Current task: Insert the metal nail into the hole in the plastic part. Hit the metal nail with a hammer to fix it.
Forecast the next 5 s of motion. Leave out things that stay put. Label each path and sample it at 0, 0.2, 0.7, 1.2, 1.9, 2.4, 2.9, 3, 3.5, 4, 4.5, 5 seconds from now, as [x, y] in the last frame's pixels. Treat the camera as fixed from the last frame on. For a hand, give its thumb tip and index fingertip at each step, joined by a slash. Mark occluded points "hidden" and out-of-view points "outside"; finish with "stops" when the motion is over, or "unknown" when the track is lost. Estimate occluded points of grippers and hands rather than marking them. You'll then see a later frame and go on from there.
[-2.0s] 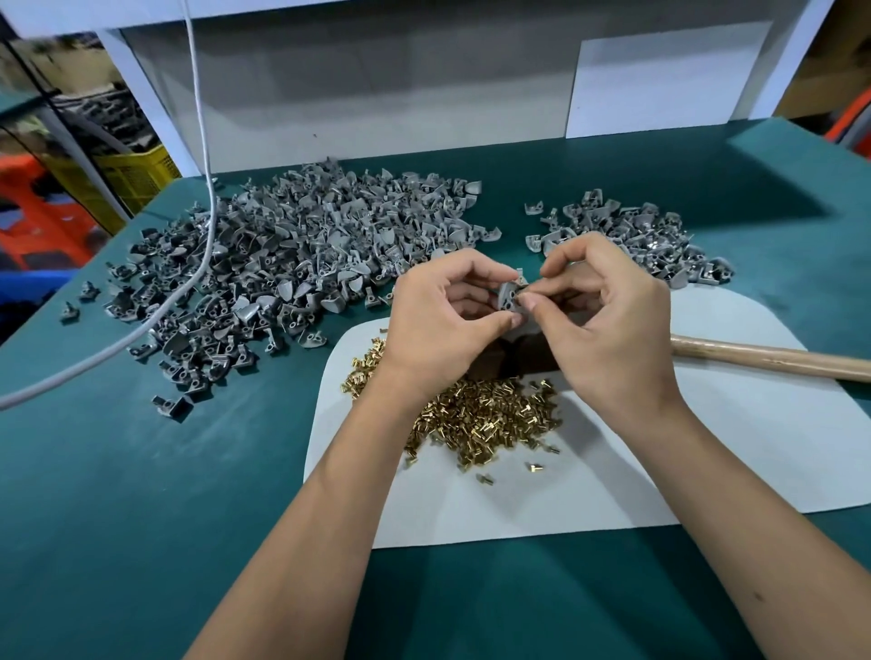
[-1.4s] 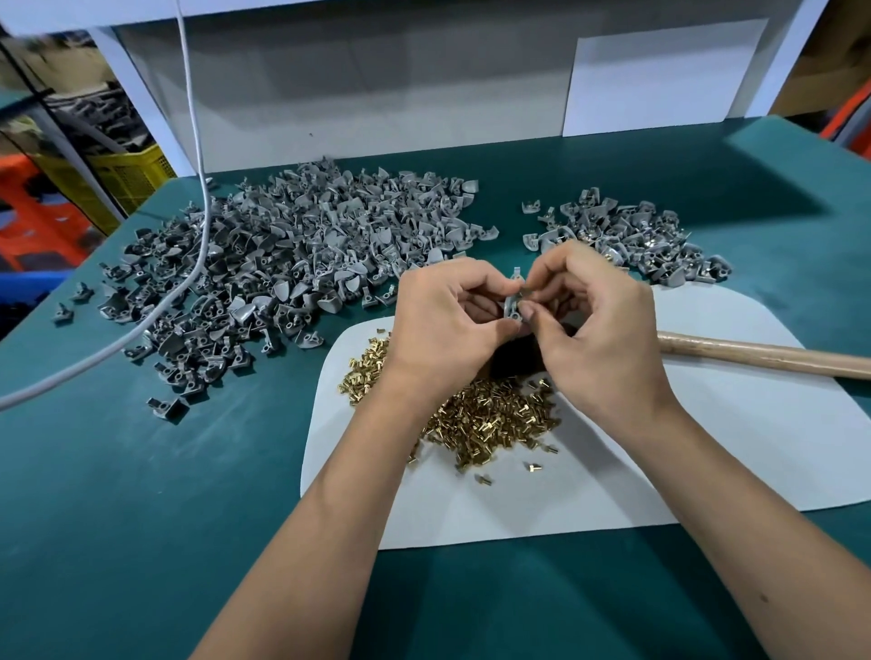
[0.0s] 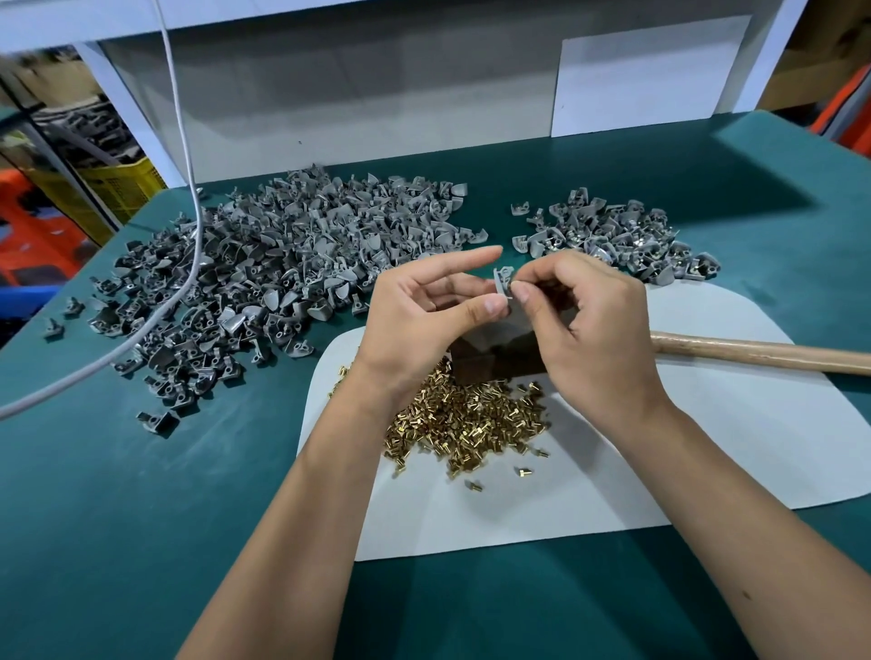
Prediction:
wooden-handled hammer: [687, 346] [687, 346] [687, 346] [687, 346] [632, 311] [545, 260] [548, 215] [530, 272] [549, 212] [535, 269] [555, 197] [522, 269]
gray plastic clip: [502, 283] [500, 286] [504, 294] [507, 301] [514, 321] [513, 319] [513, 321] [513, 322] [512, 317] [513, 323] [514, 318] [509, 325]
small brass nail: [509, 284] [506, 287] [509, 298] [511, 307] stops
left hand: [499, 308]/[492, 260] [494, 313]/[491, 271] [502, 320]/[499, 285] [506, 314]/[503, 298] [504, 324]/[502, 319] [501, 322]/[503, 319] stops
right hand: [523, 282]/[520, 286] [519, 287]/[516, 291] [527, 298]/[527, 303] [529, 296]/[521, 296] [637, 318]/[651, 315] [552, 271]/[586, 300] [541, 240]/[556, 268] [532, 281]/[562, 311] [550, 231]/[571, 265] [539, 280]/[568, 308] [543, 229]/[555, 252] [526, 281]/[562, 308]

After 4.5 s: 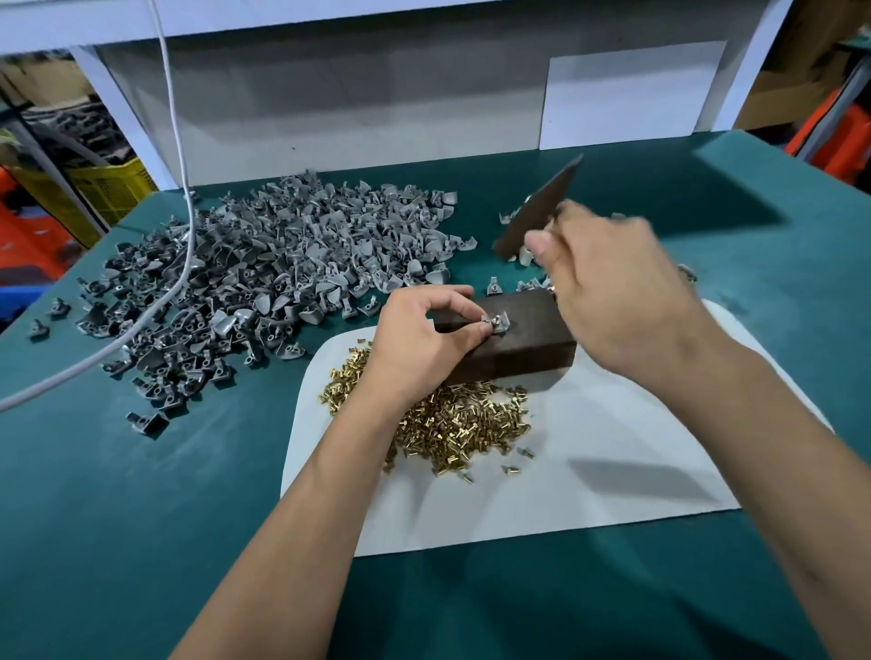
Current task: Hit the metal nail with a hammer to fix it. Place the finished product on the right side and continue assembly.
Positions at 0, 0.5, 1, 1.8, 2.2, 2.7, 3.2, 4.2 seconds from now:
wooden-handled hammer: [536, 210] [506, 277] [601, 335] [670, 348] stops
gray plastic clip: [499, 324] [495, 331] [497, 322] [490, 313] [505, 298] hidden hidden hidden
left hand: [486, 327]/[487, 325] [484, 332]/[487, 326] [485, 319]/[488, 327] [480, 309]/[483, 314] [473, 302]/[476, 310] [448, 288]/[453, 301] [311, 331]/[297, 316] [296, 322]/[317, 307]
right hand: [526, 239]/[538, 262] [511, 289]/[545, 314] [608, 347]/[618, 341] [483, 326]/[484, 297] [502, 302]/[509, 287] [583, 278]/[592, 239] [376, 466]/[390, 424] [476, 392]/[510, 395]

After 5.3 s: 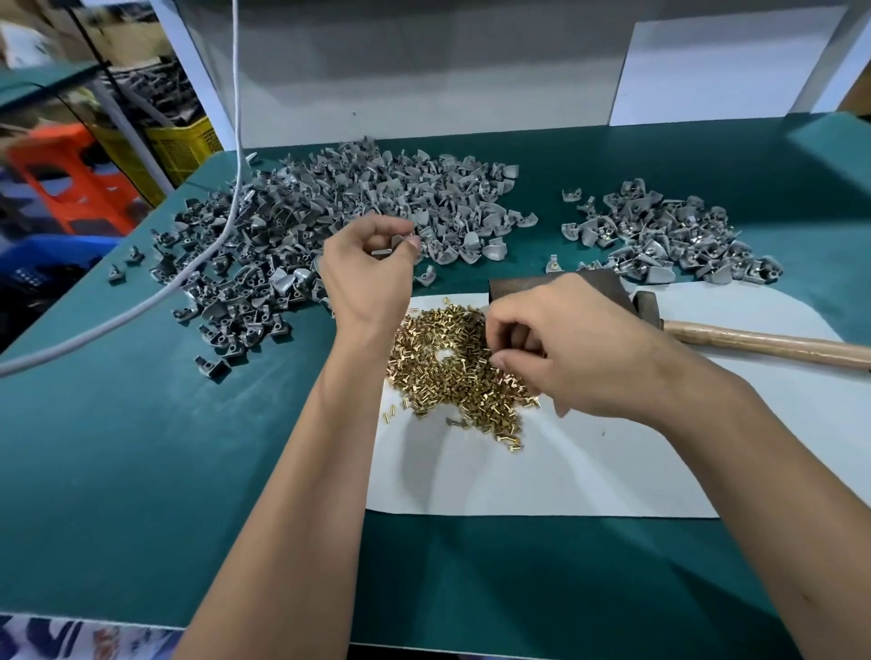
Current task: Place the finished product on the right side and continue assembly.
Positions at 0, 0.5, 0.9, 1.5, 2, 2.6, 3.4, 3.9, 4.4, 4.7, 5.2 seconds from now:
gray plastic clip: [404, 244] [457, 244] [498, 243] [518, 253] [540, 264] [547, 270] [557, 264] [557, 257] [563, 262] [565, 269] [556, 269]
small brass nail: hidden [512, 346] [579, 261] [614, 260] [561, 266] [558, 269] [566, 269] stops
left hand: [413, 241]/[411, 227] [466, 254]/[461, 228] [498, 257]/[494, 234] [514, 261]/[511, 240] [542, 287]/[541, 248] [543, 296]/[542, 259] [553, 291]/[551, 259] [545, 272]/[549, 256] [567, 288]/[560, 261] [568, 294]/[561, 268] [565, 295]/[557, 266]
right hand: [492, 351]/[501, 360] [519, 348]/[516, 345] [585, 266]/[582, 259] [613, 260]/[617, 253] [570, 265]/[583, 234] [565, 277]/[573, 258] [573, 268]/[585, 248] [579, 262]/[579, 261] [582, 258]/[579, 260] [584, 267]/[581, 268] [585, 265]/[569, 262]

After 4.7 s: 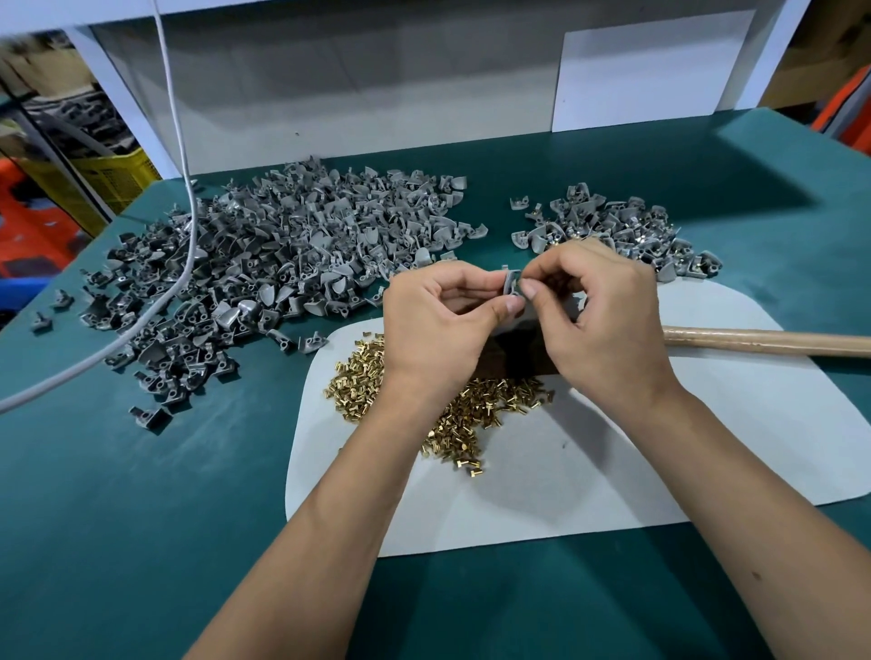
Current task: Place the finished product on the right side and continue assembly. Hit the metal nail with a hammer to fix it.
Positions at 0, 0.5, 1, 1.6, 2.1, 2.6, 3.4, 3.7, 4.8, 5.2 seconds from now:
wooden-handled hammer: [693, 337] [693, 337] [693, 337] [602, 280] [588, 221] [578, 198] [551, 260] [544, 261] [560, 255] [610, 264]
gray plastic clip: [512, 284] [504, 285] [515, 295] [509, 313] [510, 312] [509, 311] [505, 314] [507, 317] [509, 313] [501, 310]
small brass nail: [512, 281] [514, 283] [514, 293] [508, 310] [508, 309] [508, 308] hidden hidden [507, 310] [501, 305]
left hand: [518, 309]/[509, 284] [515, 310]/[504, 282] [502, 297]/[509, 279] [498, 316]/[497, 313] [500, 316]/[495, 314] [496, 316]/[495, 314] [500, 319]/[498, 315] [499, 318]/[498, 314] [497, 319]/[497, 315] [489, 309]/[495, 318]
right hand: [530, 281]/[528, 283] [531, 279]/[516, 278] [590, 274]/[576, 273] [617, 293]/[624, 293] [566, 243]/[573, 265] [540, 228]/[557, 264] [524, 279]/[555, 307] [520, 276]/[544, 305] [533, 269]/[557, 293] [611, 290]/[615, 282]

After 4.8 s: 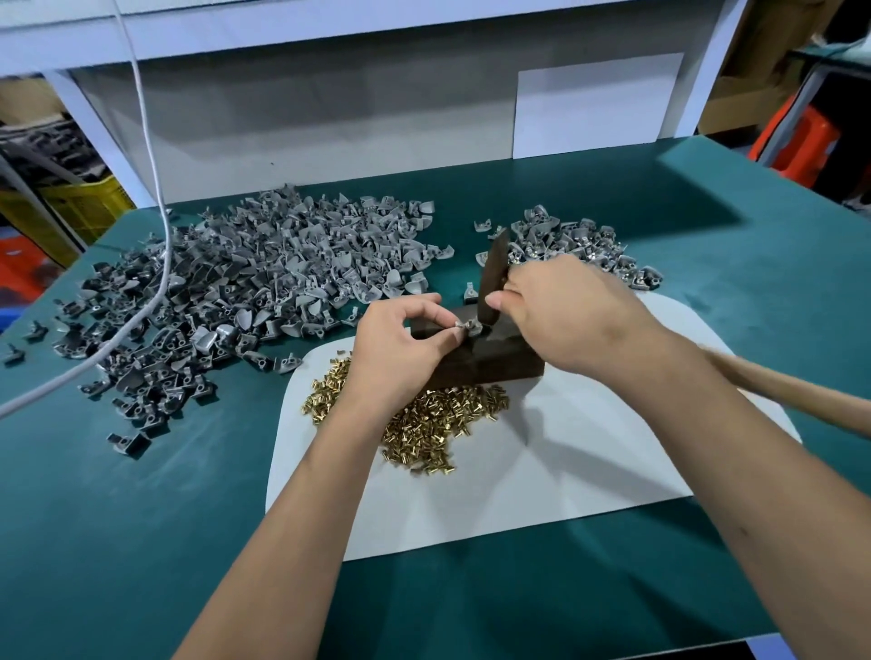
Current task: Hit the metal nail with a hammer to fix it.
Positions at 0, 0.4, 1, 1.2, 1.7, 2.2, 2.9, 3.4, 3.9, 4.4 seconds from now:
wooden-handled hammer: [493, 279] [544, 284] [554, 335] [663, 336] [663, 336] [663, 336] [663, 336] [549, 302] [528, 294] [487, 290]
gray plastic clip: [471, 328] [464, 325] [471, 328] [472, 329] [467, 333] [467, 327] [455, 318] [460, 328] stops
left hand: [460, 334]/[460, 330] [453, 325]/[458, 333] [456, 327]/[460, 334] [456, 329]/[462, 334] [460, 316]/[465, 331] [460, 311]/[465, 341] [454, 307]/[453, 309] [452, 323]/[456, 318] [450, 318]/[457, 305] [449, 319]/[454, 306]
right hand: [489, 288]/[512, 309] [562, 304]/[565, 297] [581, 336]/[561, 324] [557, 308]/[526, 289] [456, 346]/[477, 330] [453, 333]/[484, 341] [556, 304]/[551, 305] [562, 310]/[563, 299] [525, 303]/[521, 285] [489, 296]/[498, 305]

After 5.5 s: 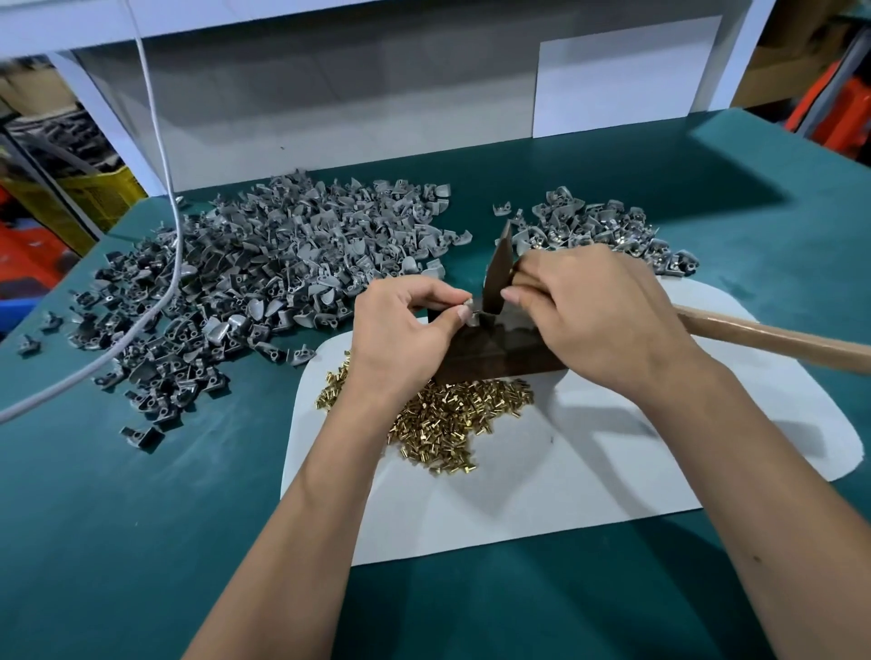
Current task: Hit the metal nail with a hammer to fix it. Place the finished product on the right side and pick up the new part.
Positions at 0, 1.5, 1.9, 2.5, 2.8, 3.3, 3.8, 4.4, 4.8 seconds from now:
wooden-handled hammer: [497, 275] [598, 325] [665, 341] stops
gray plastic clip: [472, 314] [485, 308] [493, 307] hidden hidden hidden hidden hidden hidden
gray plastic clip: hidden hidden hidden hidden hidden hidden hidden [337, 291] [438, 255]
small brass nail: hidden hidden hidden hidden hidden hidden hidden [393, 356] [515, 276]
left hand: [467, 309]/[469, 301] [472, 305]/[478, 303] [479, 304]/[486, 305] [363, 249]/[371, 255] [304, 306]/[322, 301] [300, 335]/[307, 332] [319, 323]/[311, 331] [336, 272]/[328, 288] [426, 241]/[442, 235]
right hand: [504, 279]/[519, 288] [633, 294]/[623, 319] [504, 307]/[504, 294] [582, 271]/[575, 228] [488, 315]/[478, 285] [330, 470]/[334, 466] [340, 467]/[350, 475] [401, 357]/[390, 350] [522, 268]/[518, 261]

